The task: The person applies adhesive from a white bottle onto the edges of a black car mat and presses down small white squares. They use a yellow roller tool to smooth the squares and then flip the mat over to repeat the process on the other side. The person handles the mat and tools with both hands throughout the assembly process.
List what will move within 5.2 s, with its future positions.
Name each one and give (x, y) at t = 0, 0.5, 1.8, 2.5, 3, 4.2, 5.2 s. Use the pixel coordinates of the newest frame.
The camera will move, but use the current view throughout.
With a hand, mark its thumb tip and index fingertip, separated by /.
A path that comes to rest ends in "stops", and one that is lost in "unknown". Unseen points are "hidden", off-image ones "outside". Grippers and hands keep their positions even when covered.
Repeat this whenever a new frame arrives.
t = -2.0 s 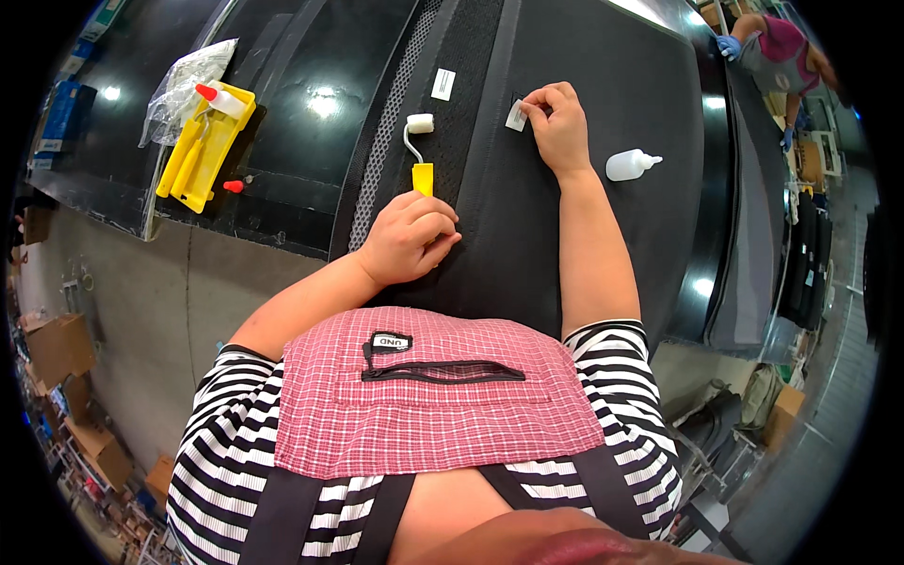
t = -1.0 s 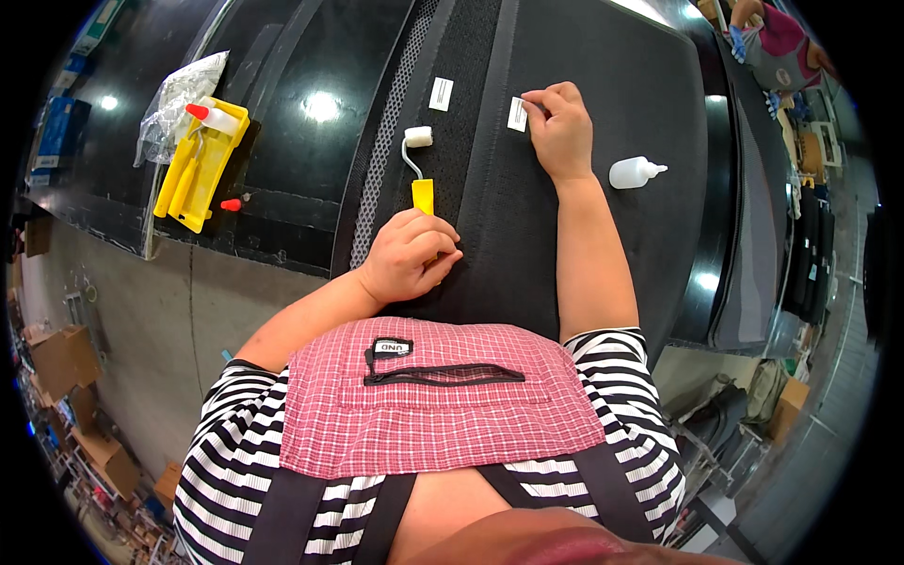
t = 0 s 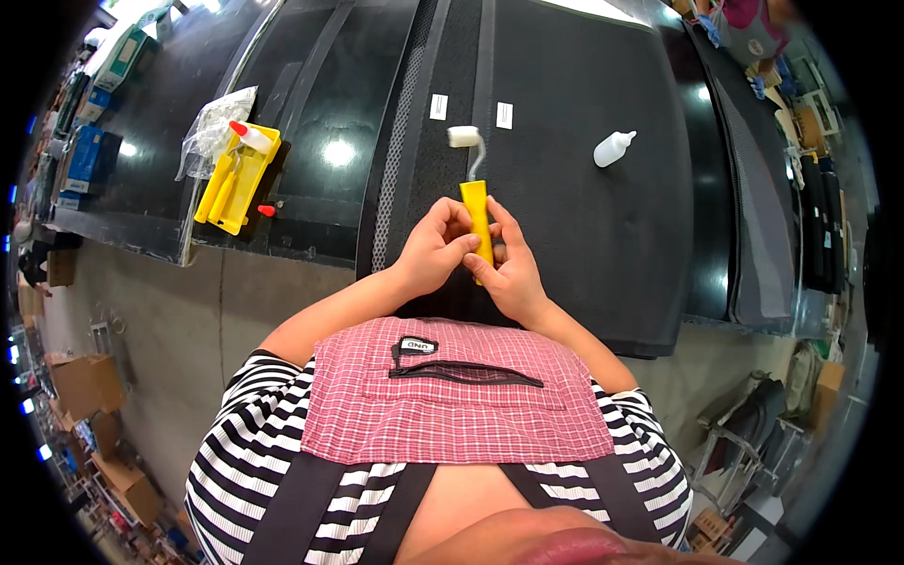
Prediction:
small roller with yellow handle: (475, 198) (513, 148) (515, 154) (513, 163) (511, 158) (511, 170) (309, 178)
left hand: (474, 238)/(467, 223) (484, 254)/(493, 238) (484, 256)/(492, 238) unknown
right hand: (472, 253)/(488, 208) (505, 186)/(519, 149) (515, 189)/(526, 156) (516, 201)/(525, 166) (515, 196)/(525, 164) (516, 213)/(532, 175) (610, 153)/(648, 146)

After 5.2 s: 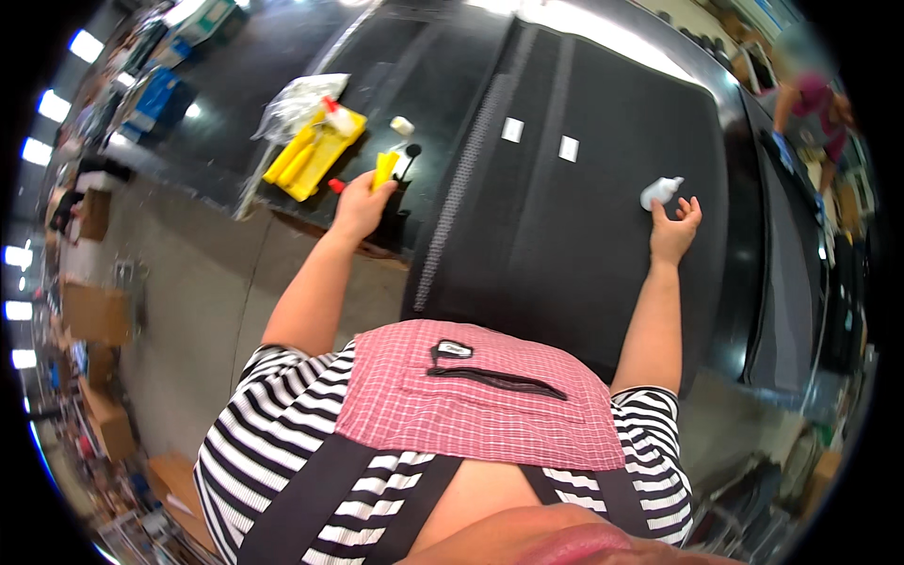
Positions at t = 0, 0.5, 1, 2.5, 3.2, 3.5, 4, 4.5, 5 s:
small roller with yellow handle: (384, 167) (376, 172) (366, 163) (356, 171) stops
white glue bottle: (660, 194) (544, 148) (391, 156) hidden hidden hidden hidden hidden hidden
stack of black mats with white labels: (579, 212) (579, 212) (579, 212) (647, 72) (533, 16) stops
stack of black mats with gray patterned fronts: hidden hidden hidden hidden (487, 560) (487, 560) (487, 560) (466, 560) outside
left hand: (394, 183)/(386, 175) (379, 195)/(365, 182) (377, 194)/(368, 184) (582, 81)/(576, 51) (554, 351)/(568, 359) (538, 417)/(546, 428) (509, 493)/(506, 500) (533, 505)/(527, 508) (490, 558)/outside
right hand: (654, 198)/(688, 197) (537, 155)/(561, 139) (395, 167)/(405, 148) (711, 180)/(713, 171) (562, 399)/(570, 393) (478, 460)/(483, 459) (401, 468)/(397, 464) (431, 466)/(429, 457) outside

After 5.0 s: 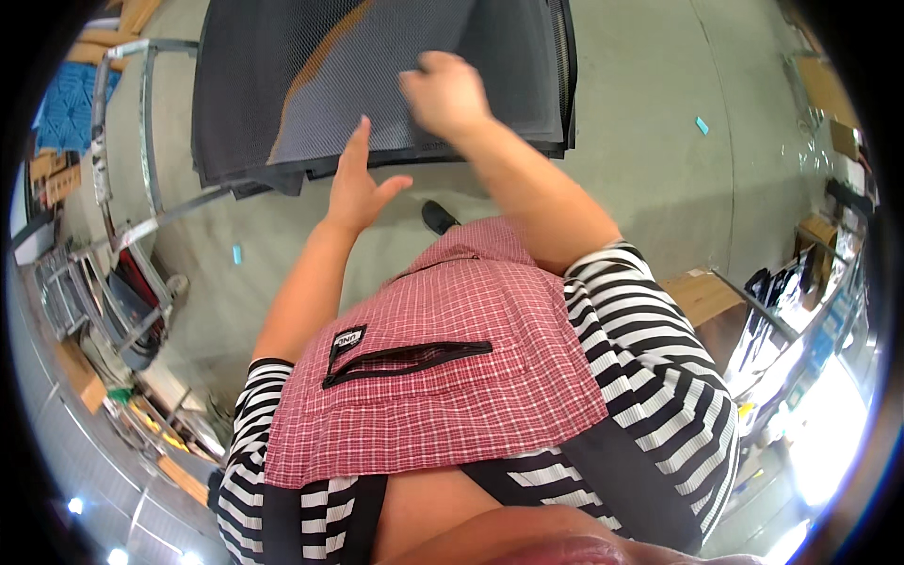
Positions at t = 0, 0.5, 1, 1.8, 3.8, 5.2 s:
stack of black mats with gray patterned fronts: (403, 78) (330, 58) (233, 63) (187, 104) outside (575, 534)
left hand: (400, 174)/(370, 127) (194, 159)/(199, 169) (131, 134)/(124, 129) (219, 174)/(221, 179) unknown
right hand: (408, 81)/(428, 84) (384, 147)/(389, 139) (380, 78)/(394, 81) (313, 110)/(342, 109) outside (474, 489)/(467, 496)

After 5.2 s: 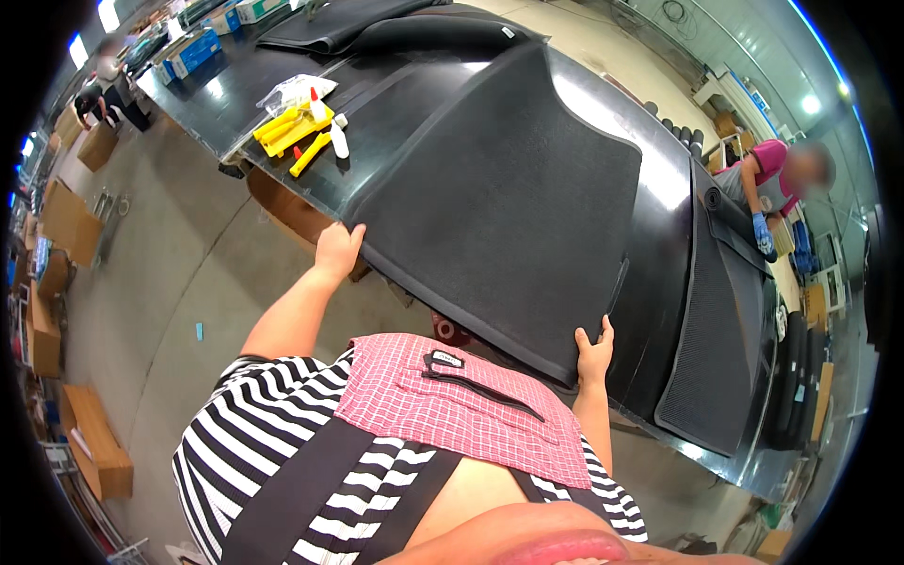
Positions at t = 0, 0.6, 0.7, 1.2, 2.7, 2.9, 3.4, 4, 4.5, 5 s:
stack of black mats with gray patterned fronts: (508, 219) (529, 227) (528, 223) (515, 214) (505, 216) (511, 215) (507, 209) (508, 199) stops
left hand: (387, 223)/(376, 223) (434, 238)/(426, 228) (459, 260)/(457, 251) (371, 217)/(368, 218) (357, 248)/(352, 249) (360, 250)/(354, 260) (357, 230)/(352, 225) (308, 174)/(308, 181) unknown
right hand: (581, 334)/(604, 318) (582, 337)/(608, 321) (584, 335)/(609, 320) (579, 331)/(607, 322) (570, 328)/(608, 319) (570, 328)/(609, 318) (561, 316)/(598, 306) (578, 265)/(613, 245) (424, 44)/outside (454, 96)/(445, 25)

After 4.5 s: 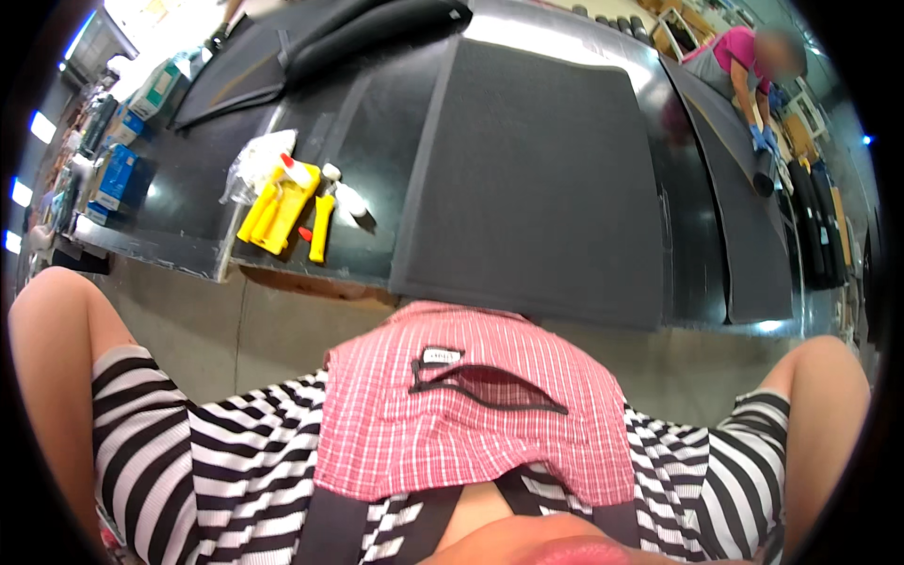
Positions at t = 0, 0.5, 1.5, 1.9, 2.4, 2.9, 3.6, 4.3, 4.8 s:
white glue bottle: (350, 201) (350, 201) (350, 201) (350, 201) (355, 194) (474, 200) (564, 219) (580, 238) (579, 240)
right hand: (772, 253)/(789, 97) (722, 244)/(723, 150) (797, 237)/(808, 204) (584, 289)/(587, 273) (568, 279)/(575, 263) (480, 219)/(476, 190) (559, 235)/(559, 217) (589, 246)/(575, 241) (590, 246)/(574, 249)

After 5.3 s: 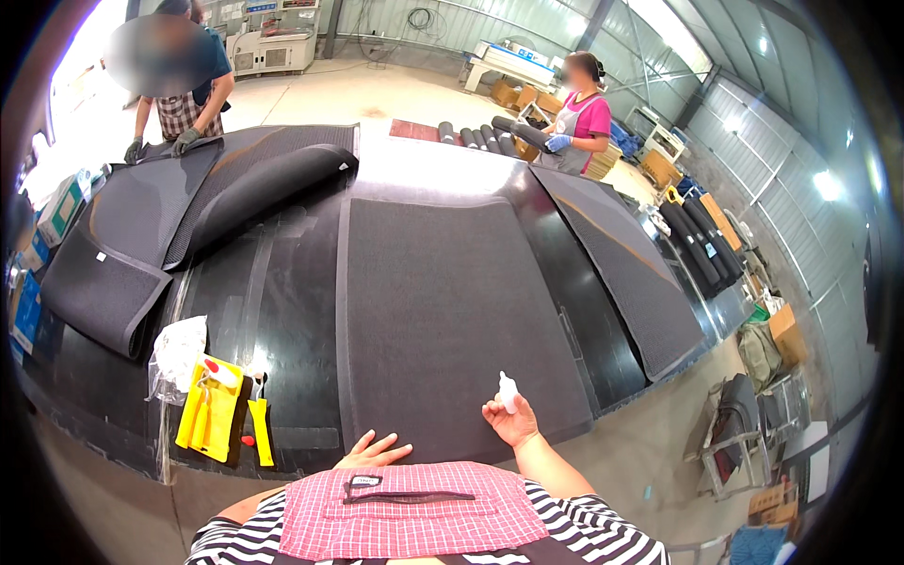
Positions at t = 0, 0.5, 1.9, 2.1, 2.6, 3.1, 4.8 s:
white glue bottle: (507, 393) (489, 343) (391, 296) (390, 293) (388, 287) (382, 280) (389, 299)
left hand: (400, 501)/(410, 470) (396, 491)/(410, 464) (389, 388)/(375, 361) stops
right hand: (519, 395)/(504, 395) (498, 336)/(492, 336) (381, 292)/(380, 295) (379, 290)/(379, 293) (375, 286)/(376, 288) (370, 282)/(374, 284) (378, 295)/(377, 297)

